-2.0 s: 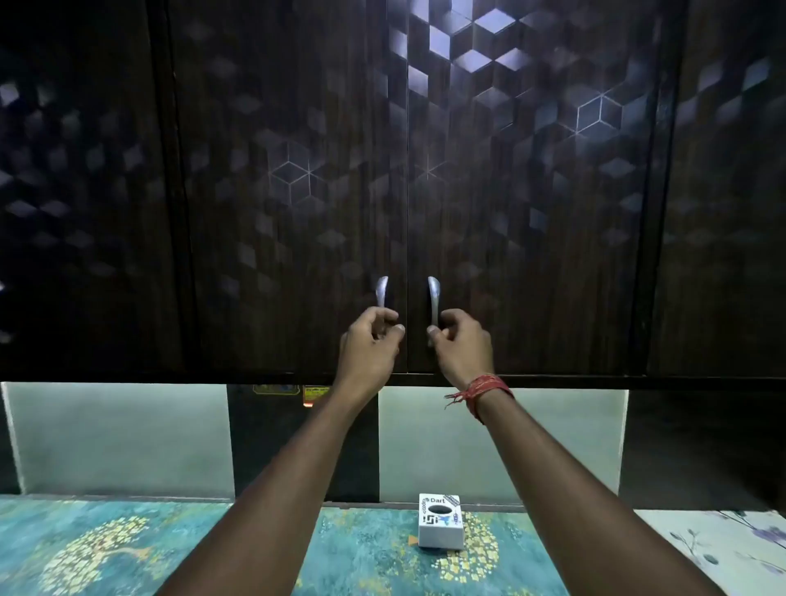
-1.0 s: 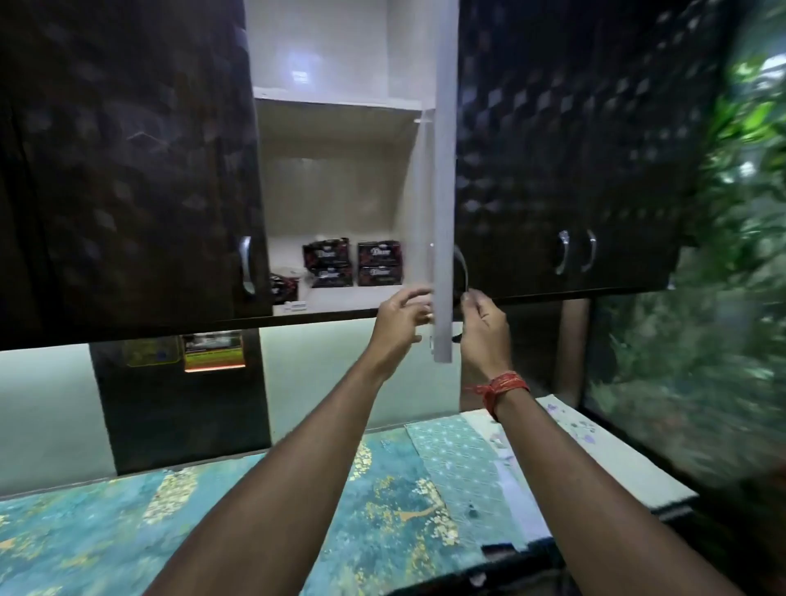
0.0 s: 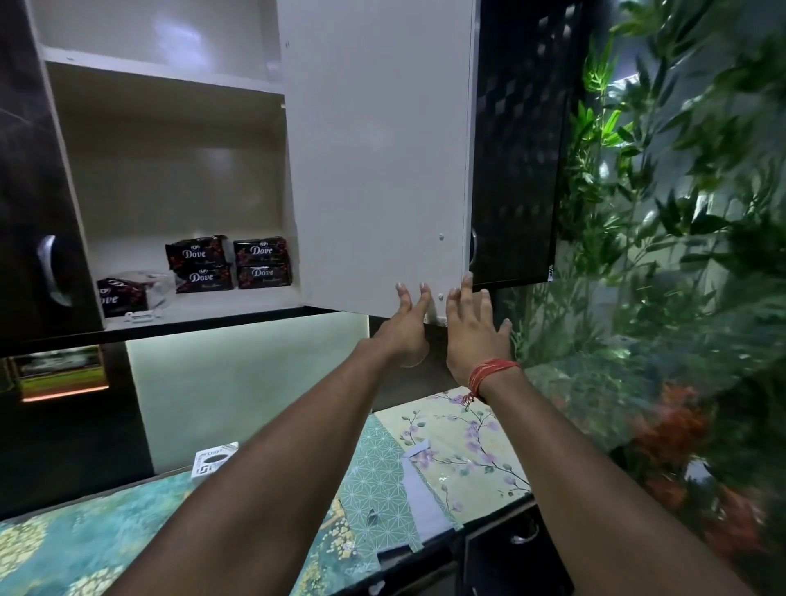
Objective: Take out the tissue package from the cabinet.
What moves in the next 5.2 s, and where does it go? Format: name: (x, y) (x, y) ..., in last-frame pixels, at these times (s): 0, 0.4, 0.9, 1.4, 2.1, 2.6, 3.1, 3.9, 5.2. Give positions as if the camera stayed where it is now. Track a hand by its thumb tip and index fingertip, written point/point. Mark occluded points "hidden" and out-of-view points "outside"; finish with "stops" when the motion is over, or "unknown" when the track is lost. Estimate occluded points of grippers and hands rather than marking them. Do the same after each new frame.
dark wooden cabinet door: (381, 160) (372, 152) (350, 192) (350, 192) hidden hidden hidden (310, 177) (388, 188)
dark wooden cabinet door: (37, 197) (37, 197) (37, 197) outside hidden hidden hidden outside outside
left hand: (412, 345)/(425, 282) (375, 325)/(390, 281) (79, 262)/(84, 242) (51, 285)/(64, 278) outside unknown
right hand: (467, 338)/(454, 288) (421, 309)/(415, 280) (179, 292)/(174, 276) (74, 302)/(69, 287) outside outside outside (242, 296)/(262, 268) (344, 290)/(363, 271)

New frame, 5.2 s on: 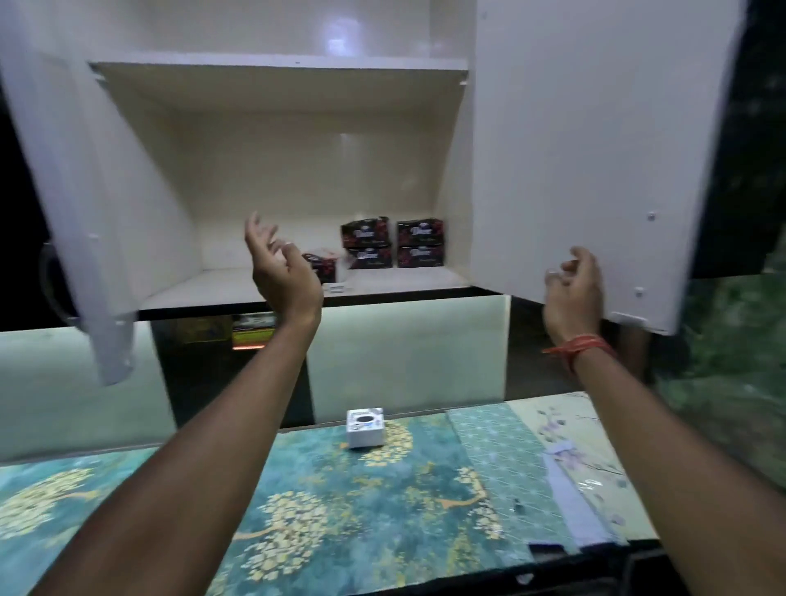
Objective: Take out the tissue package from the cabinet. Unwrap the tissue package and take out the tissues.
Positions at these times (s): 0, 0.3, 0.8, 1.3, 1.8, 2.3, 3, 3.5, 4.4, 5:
dark wooden cabinet door: (592, 160) (539, 174) (481, 210) (481, 210) (481, 210) (481, 210) (481, 210) (481, 210) hidden hidden
dark wooden cabinet door: (68, 197) (68, 197) (27, 164) outside outside outside (23, 214) (23, 214) hidden hidden
black and clear Dove tissue package: (322, 267) (322, 267) (322, 267) (322, 267) (322, 267) (322, 267) (312, 271) (297, 251) (316, 428) (307, 445)
stack of white tissues: hidden hidden hidden hidden hidden hidden hidden (297, 237) (328, 438) (321, 463)
left hand: (282, 247)/(254, 217) (185, 261)/(141, 228) (147, 271)/(106, 237) outside outside (29, 295)/outside (291, 256)/(289, 267) (275, 264)/(252, 247) (304, 444)/(315, 434) (299, 460)/(306, 453)
right hand: (551, 271)/(568, 252) (497, 264)/(510, 246) (193, 251)/(190, 231) outside outside (86, 299)/(90, 263) (336, 257)/(343, 269) (321, 255)/(329, 245) (331, 445)/(348, 419) (315, 442)/(325, 420)

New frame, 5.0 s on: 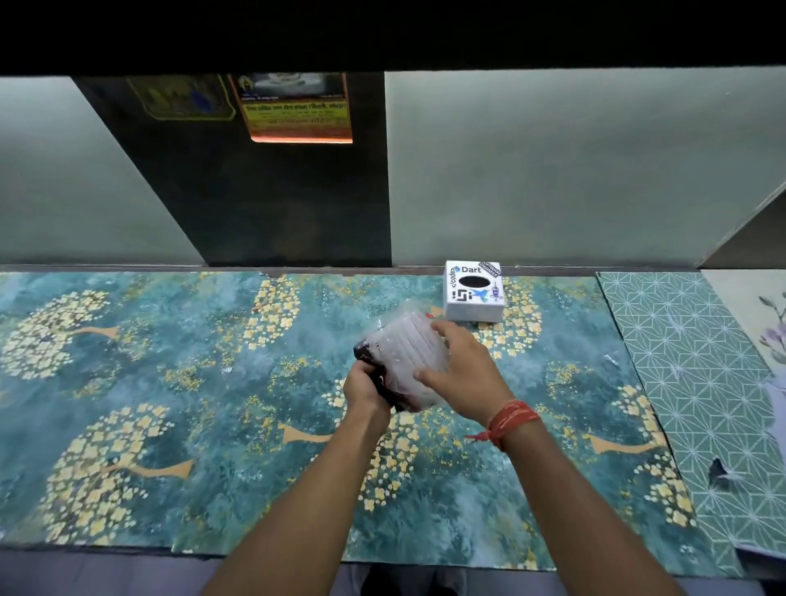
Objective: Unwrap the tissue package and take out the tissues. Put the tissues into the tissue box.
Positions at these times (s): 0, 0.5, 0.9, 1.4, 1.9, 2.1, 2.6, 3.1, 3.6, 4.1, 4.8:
black and clear Dove tissue package: (395, 362) (400, 366) (340, 368) (321, 356) stops
stack of white tissues: (408, 354) (423, 360) (455, 368) (442, 370) (439, 395) (437, 401) stops
white printed tissue box: (473, 290) (473, 290) (473, 290) (473, 290) (473, 290) (473, 290) (453, 294) (444, 328) (451, 353) (453, 356) (462, 343)
white square box base with four black feet: hidden hidden hidden hidden hidden hidden hidden (419, 334) (423, 356) (427, 360) (385, 314)
left hand: (379, 368)/(390, 360) (383, 364)/(394, 363) (305, 372)/(290, 376) (417, 323)/(411, 332) (410, 342)/(418, 371) (425, 319)/(397, 331) (418, 300)/(397, 300) (434, 315)/(431, 310) (446, 346)/(437, 371) (444, 349)/(434, 380) (401, 305)/(390, 338)
right hand: (414, 372)/(429, 324) (426, 365)/(427, 344) (468, 362)/(467, 352) (452, 361)/(449, 351) (450, 383)/(460, 381) (456, 332)/(476, 323) (452, 283)/(457, 282) (455, 313)/(445, 321) (459, 328)/(448, 342) (462, 335)/(452, 338) (501, 323)/(485, 337)

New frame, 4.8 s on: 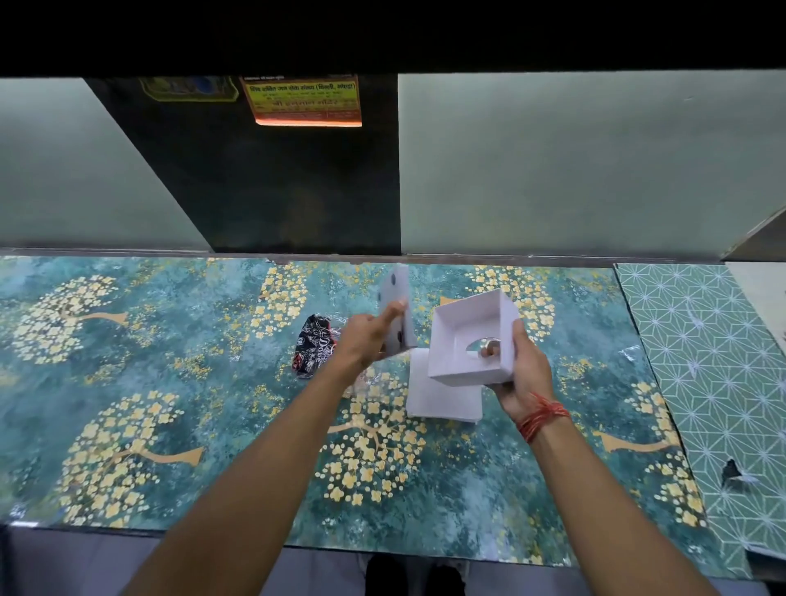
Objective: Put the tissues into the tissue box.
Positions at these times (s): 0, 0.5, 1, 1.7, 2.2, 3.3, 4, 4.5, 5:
stack of white tissues: (442, 393) (442, 393) (449, 381) (451, 382) (446, 352) (475, 387) (474, 396) (473, 394) (462, 392)
white printed tissue box: (473, 339) (501, 351) (520, 369) (545, 388) (477, 400) (466, 431) (466, 431) (469, 410) (467, 402)
white square box base with four black feet: (395, 310) (375, 353) (366, 362) stops
left hand: (412, 301)/(400, 333) (399, 357)/(349, 336) (469, 387)/(430, 383) (471, 391)/(425, 384) (452, 364)/(451, 366) (454, 362)/(455, 374) (445, 380)/(428, 387) (447, 388)/(433, 373) (448, 401)/(449, 367)
right hand: (515, 320)/(498, 334) (548, 342)/(523, 339) (568, 361)/(546, 361) (592, 380)/(572, 385) (511, 386)/(498, 398) (491, 376)/(494, 380) (499, 391)/(506, 404) (496, 397)/(510, 383) (468, 401)/(461, 377)

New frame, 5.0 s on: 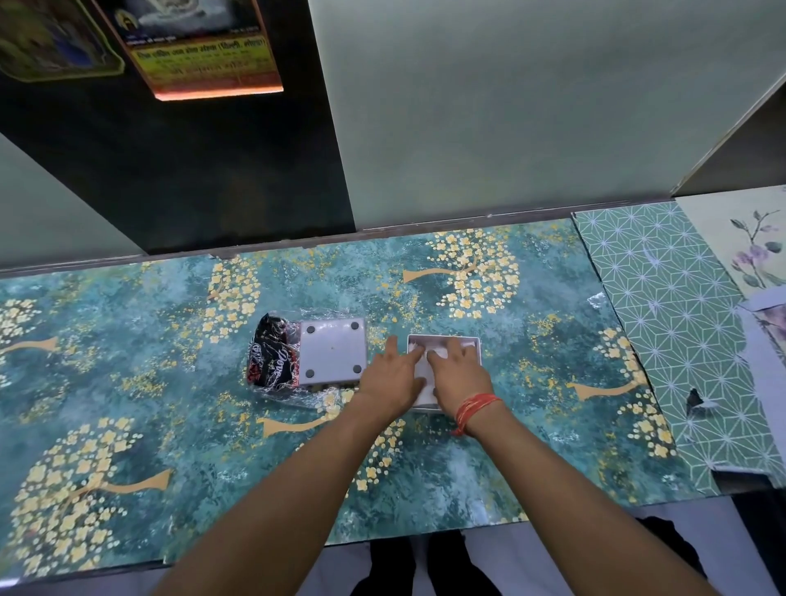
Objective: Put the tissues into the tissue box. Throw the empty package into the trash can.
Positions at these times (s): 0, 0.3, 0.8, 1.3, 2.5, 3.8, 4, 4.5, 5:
black and clear Dove tissue package: (279, 354) (279, 354) (279, 354) (279, 354) (279, 354) (279, 354) (279, 354) (305, 364) (368, 420)
stack of white tissues: (432, 371) (426, 370) (416, 384) (416, 384) hidden hidden hidden hidden hidden
white printed tissue box: (443, 372) (443, 372) (443, 372) (443, 372) (445, 382) (405, 256) stops
white square box base with four black feet: (333, 350) (333, 350) (333, 349) (403, 330) (445, 372) hidden hidden hidden hidden
left hand: (422, 379)/(419, 344) (423, 389)/(419, 343) (315, 350)/(299, 341) (367, 344)/(366, 329) (413, 385)/(410, 380) (390, 260)/(380, 251) (337, 271)/(325, 257) (272, 366)/(274, 351) (324, 363)/(354, 375)
right hand: (442, 375)/(433, 351) (439, 382)/(431, 352) (360, 353)/(363, 343) (436, 323)/(439, 315) (474, 367)/(475, 365) (426, 246)/(429, 248) (427, 267)/(435, 266) (342, 354)/(342, 342) (419, 377)/(419, 377)

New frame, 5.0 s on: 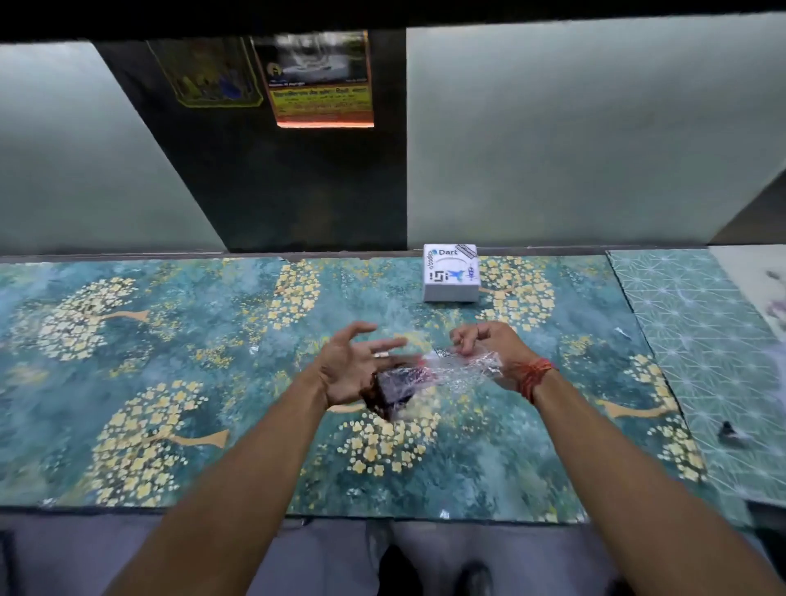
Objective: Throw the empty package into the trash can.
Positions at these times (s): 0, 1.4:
black and clear Dove tissue package: (420, 381) outside
left hand: (383, 337)/(405, 354) outside
right hand: (461, 363)/(464, 356) outside

